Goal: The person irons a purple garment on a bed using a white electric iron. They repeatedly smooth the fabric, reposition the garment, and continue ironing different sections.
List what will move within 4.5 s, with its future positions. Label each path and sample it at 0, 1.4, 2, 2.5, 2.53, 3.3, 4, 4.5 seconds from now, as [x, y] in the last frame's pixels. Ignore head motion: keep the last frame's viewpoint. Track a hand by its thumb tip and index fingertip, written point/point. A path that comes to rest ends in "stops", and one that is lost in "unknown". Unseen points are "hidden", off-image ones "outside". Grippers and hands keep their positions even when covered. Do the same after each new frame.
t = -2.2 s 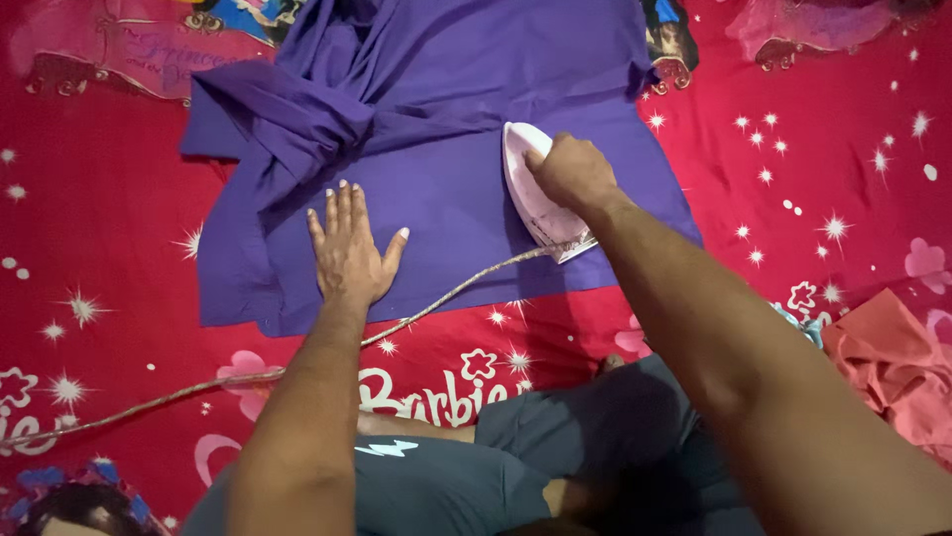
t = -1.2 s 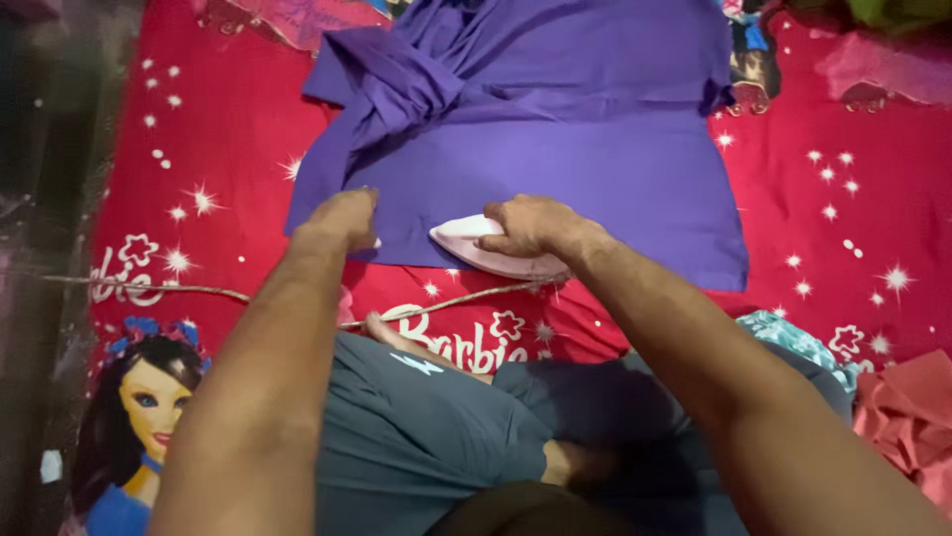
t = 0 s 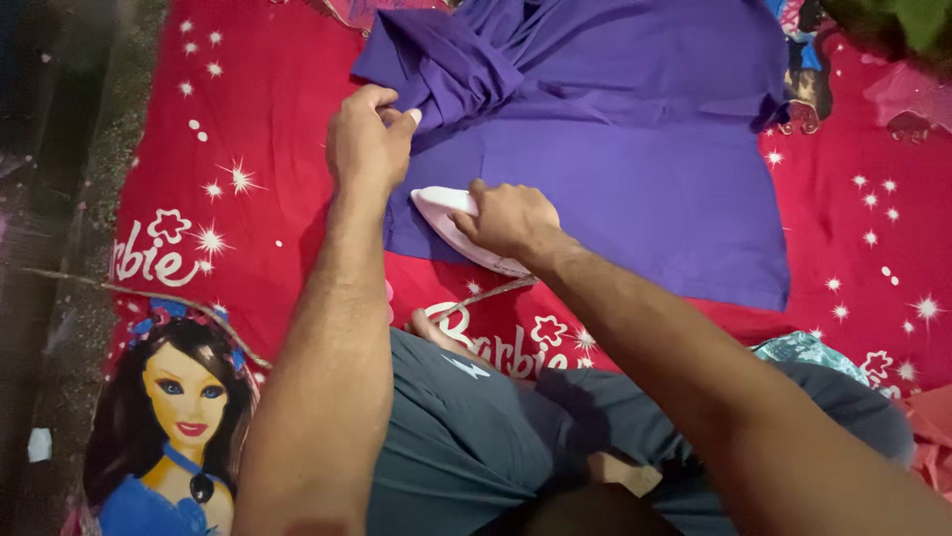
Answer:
white and pink electric iron: [473, 228] [535, 210] [532, 189] [572, 213] [573, 210] [555, 209] [509, 202] [586, 245]
left hand: [413, 116]/[391, 95] [463, 122]/[442, 99] [490, 144]/[485, 139] [495, 161]/[486, 160] [495, 161]/[486, 159] [472, 124]/[462, 125] [483, 106]/[469, 107] [531, 161]/[516, 161]
right hand: [454, 215]/[478, 201] [521, 180]/[550, 174] [510, 163]/[531, 157] [558, 185]/[584, 176] [561, 182]/[587, 174] [535, 185]/[556, 184] [485, 178]/[510, 179] [573, 221]/[602, 216]

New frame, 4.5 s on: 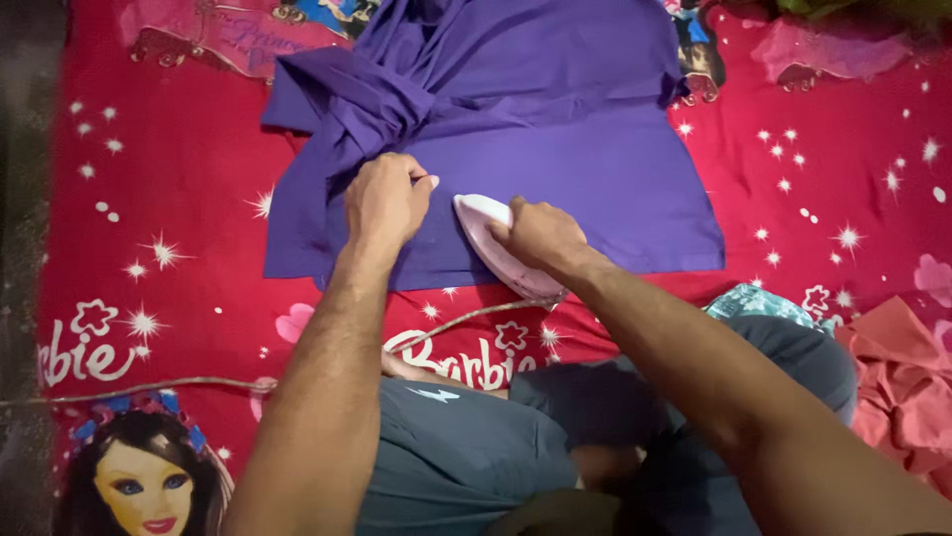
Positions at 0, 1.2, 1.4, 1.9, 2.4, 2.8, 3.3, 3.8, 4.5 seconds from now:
white and pink electric iron: [509, 246] [541, 265] [515, 267] [486, 270] [434, 268] [398, 263] [403, 227] [390, 206] [438, 202]
left hand: [434, 180]/[421, 182] [435, 188]/[421, 187] [434, 189]/[418, 188] [423, 179]/[409, 182] [350, 129]/[342, 133] [326, 117]/[319, 131] [321, 121]/[317, 133] [339, 121]/[333, 132] [359, 123]/[348, 137]
right hand: [490, 226]/[518, 215] [529, 271]/[537, 246] [500, 273]/[510, 247] [478, 280]/[482, 250] [416, 274]/[427, 247] [376, 263]/[396, 236] [376, 207]/[405, 193] [345, 188]/[371, 178] [411, 188]/[436, 171]

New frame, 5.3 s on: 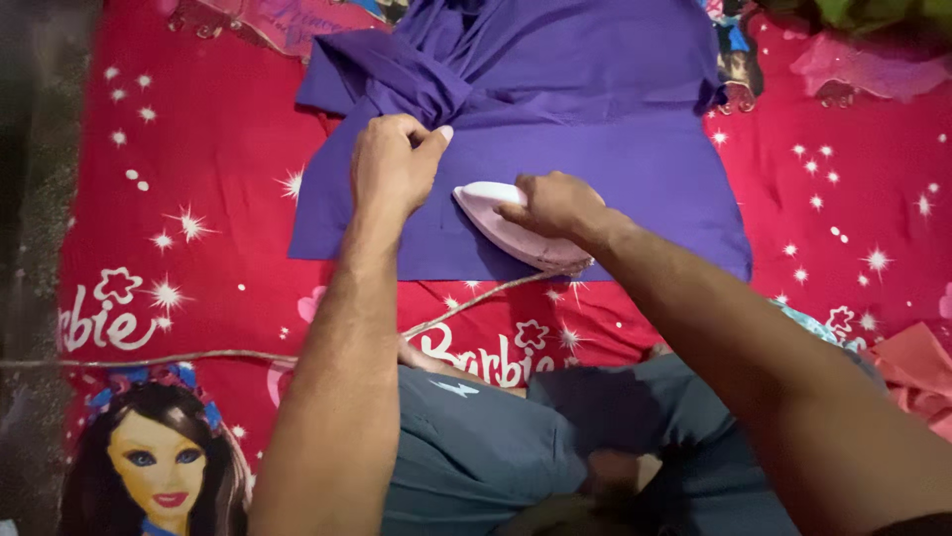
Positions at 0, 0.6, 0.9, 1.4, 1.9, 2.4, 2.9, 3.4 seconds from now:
white and pink electric iron: [522, 225] [546, 203] [579, 216] [613, 193] [620, 194] [591, 247] [587, 258] [614, 251]
left hand: [450, 130]/[430, 143] [480, 170]/[463, 173] [487, 187]/[469, 189] [490, 200]/[472, 197] [498, 201]/[480, 199] [507, 236]/[492, 213] [533, 275]/[522, 209] [540, 275]/[511, 204]
right hand: [499, 210]/[521, 197] [528, 176]/[553, 171] [563, 190]/[589, 185] [601, 160]/[629, 159] [602, 157]/[629, 161] [589, 210]/[591, 232] [580, 225]/[606, 229] [615, 214]/[637, 223]

